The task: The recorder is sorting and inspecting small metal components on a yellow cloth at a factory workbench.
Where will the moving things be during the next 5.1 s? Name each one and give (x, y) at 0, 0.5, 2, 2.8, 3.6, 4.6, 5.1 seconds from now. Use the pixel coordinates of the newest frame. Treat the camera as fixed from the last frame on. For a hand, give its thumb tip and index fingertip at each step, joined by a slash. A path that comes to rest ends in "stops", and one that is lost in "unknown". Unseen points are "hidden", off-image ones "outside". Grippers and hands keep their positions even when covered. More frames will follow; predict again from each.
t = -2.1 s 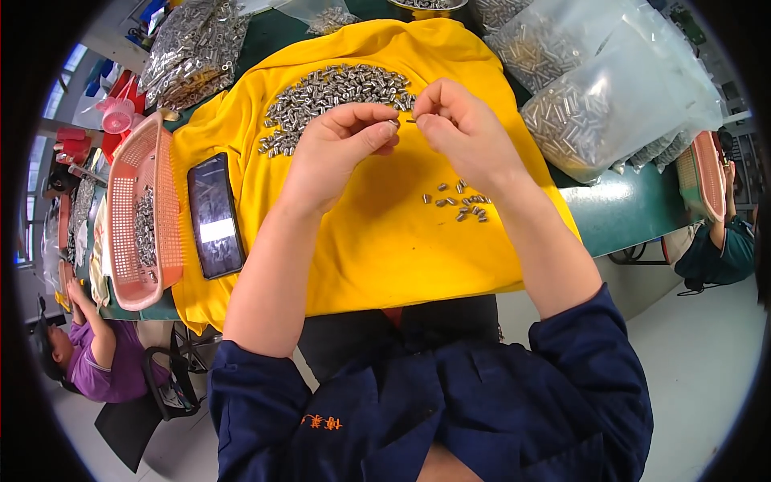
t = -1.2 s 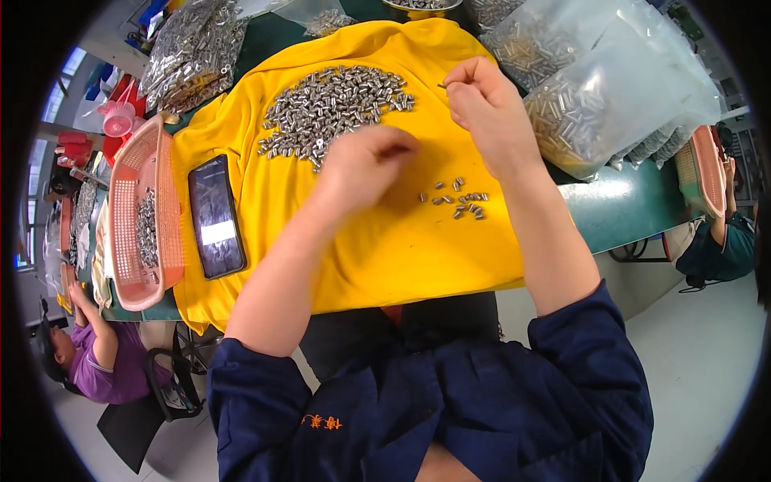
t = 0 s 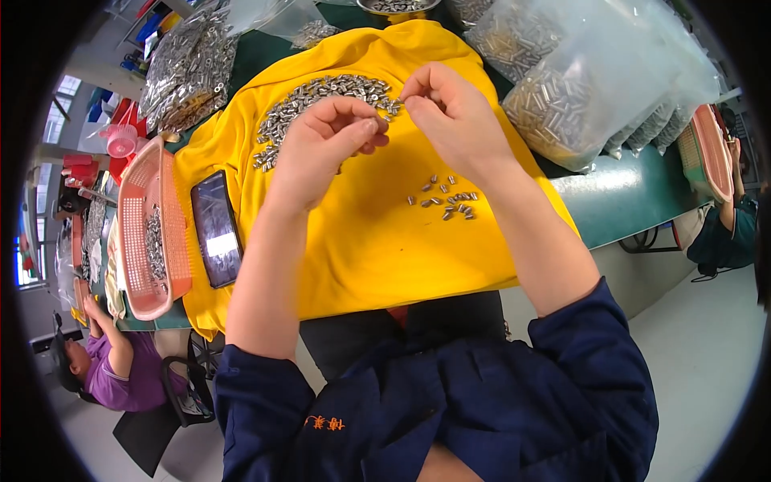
thin metal pin tool: (399, 101) (387, 122) (384, 129) (386, 117) (382, 134) (408, 85) (406, 91)
right hand: (410, 102)/(407, 100) (399, 122)/(397, 119) (396, 127)/(394, 125) (399, 115)/(397, 114) (393, 133)/(391, 128) (418, 84)/(413, 85) (415, 89)/(410, 91)

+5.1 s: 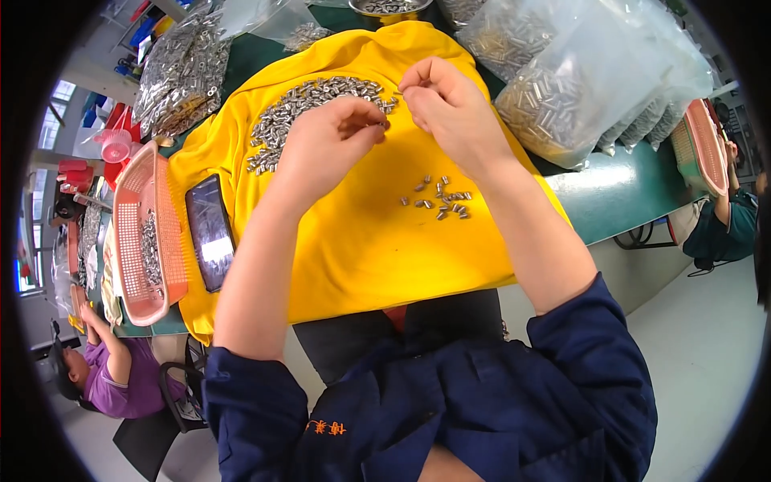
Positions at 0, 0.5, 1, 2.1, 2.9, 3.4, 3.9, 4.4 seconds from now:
thin metal pin tool: (399, 93) (377, 134) (384, 125) (376, 140) (386, 124) (376, 134) (374, 142) (375, 135)
small metal cylinder: (385, 124) (373, 137) hidden hidden hidden hidden hidden hidden
small metal cylinder: hidden hidden hidden hidden (357, 127) (372, 137) (373, 141) hidden
left hand: (371, 129)/(375, 119) (362, 142)/(365, 128) (353, 142)/(357, 131) (359, 141)/(363, 131) (345, 131)/(347, 122) (358, 140)/(360, 128) (361, 143)/(362, 135) (367, 140)/(368, 134)
right hand: (408, 91)/(403, 93) (387, 132)/(385, 131) (393, 121)/(389, 120) (383, 136)/(381, 130) (392, 127)/(393, 124) (385, 134)/(385, 131) stops

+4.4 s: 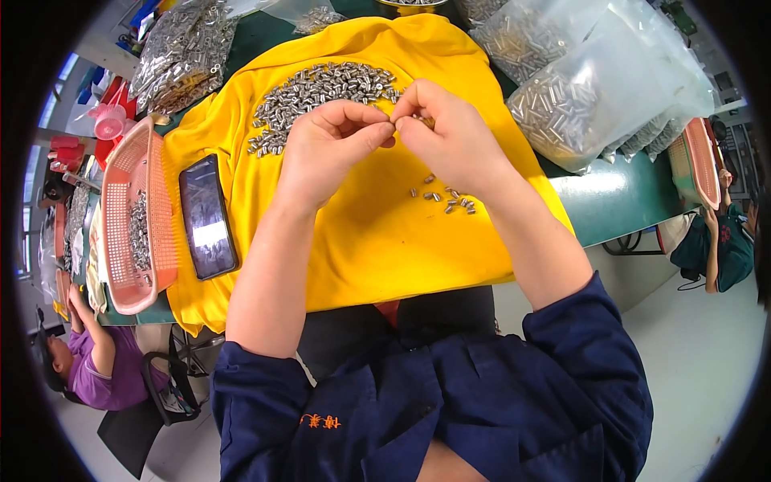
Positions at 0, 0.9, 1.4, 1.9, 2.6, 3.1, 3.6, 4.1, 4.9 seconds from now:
thin metal pin tool: (394, 123) (450, 66) (441, 69) (405, 115) (401, 115) (406, 108) (406, 114) (403, 118) (402, 124)
small metal cylinder: hidden hidden (402, 94) (395, 119) (396, 117) hidden hidden hidden hidden
left hand: (384, 128)/(385, 121) (395, 103)/(389, 96) (388, 105)/(389, 97) (387, 123)/(389, 108) (386, 121)/(387, 114) (378, 118)/(384, 104) (383, 116)/(390, 106) (390, 120)/(397, 109) (387, 129)/(385, 118)
right hand: (402, 124)/(403, 121) (460, 71)/(458, 68) (452, 73)/(450, 72) (415, 116)/(413, 113) (410, 114)/(408, 114) (416, 107)/(416, 106) (417, 114)/(414, 112) (412, 119)/(413, 112) (414, 120)/(415, 116)

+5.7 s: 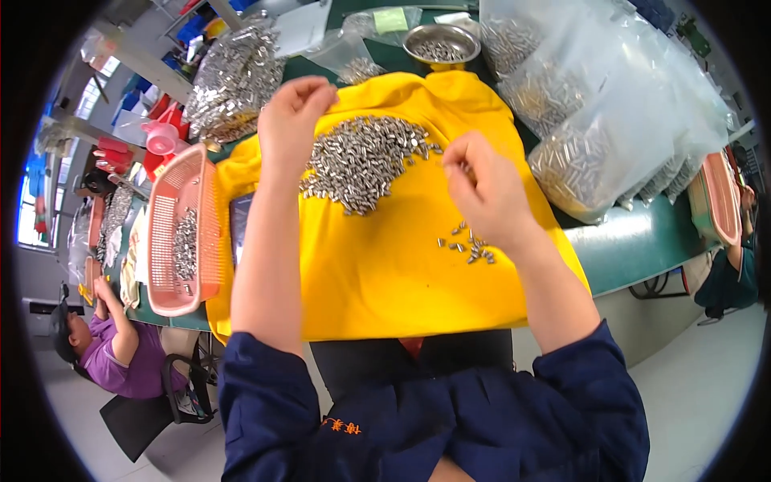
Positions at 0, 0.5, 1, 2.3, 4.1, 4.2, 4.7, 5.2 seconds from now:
thin metal pin tool: (442, 165) (431, 173) (457, 136) (423, 183) (425, 184) (426, 183) (424, 188) (442, 167)
left hand: (325, 87)/(325, 81) (326, 38)/(328, 36) (412, 155)/(418, 145) (403, 178)/(412, 172) (406, 183)/(410, 171) (407, 184)/(411, 171) (414, 187)/(416, 178) (380, 171)/(382, 162)
right hand: (453, 170)/(454, 162) (442, 181)/(442, 173) (468, 143)/(469, 136) (435, 184)/(433, 181) (438, 184)/(439, 175) (438, 185)/(439, 176) (433, 188)/(434, 178) (450, 170)/(454, 163)

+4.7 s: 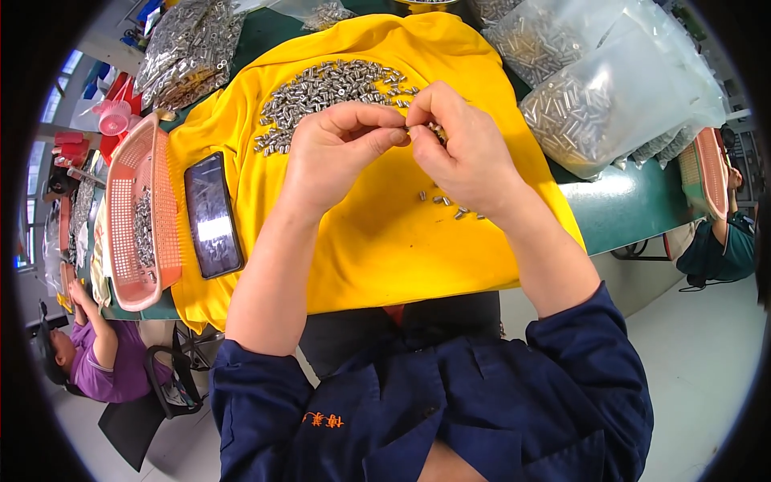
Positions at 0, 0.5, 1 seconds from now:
thin metal pin tool: (408, 130) (428, 107) (411, 120)
left hand: (395, 131)/(398, 120) (355, 116)/(357, 105) (379, 119)/(391, 109)
right hand: (419, 130)/(420, 119) (439, 111)/(442, 102) (419, 121)/(420, 115)

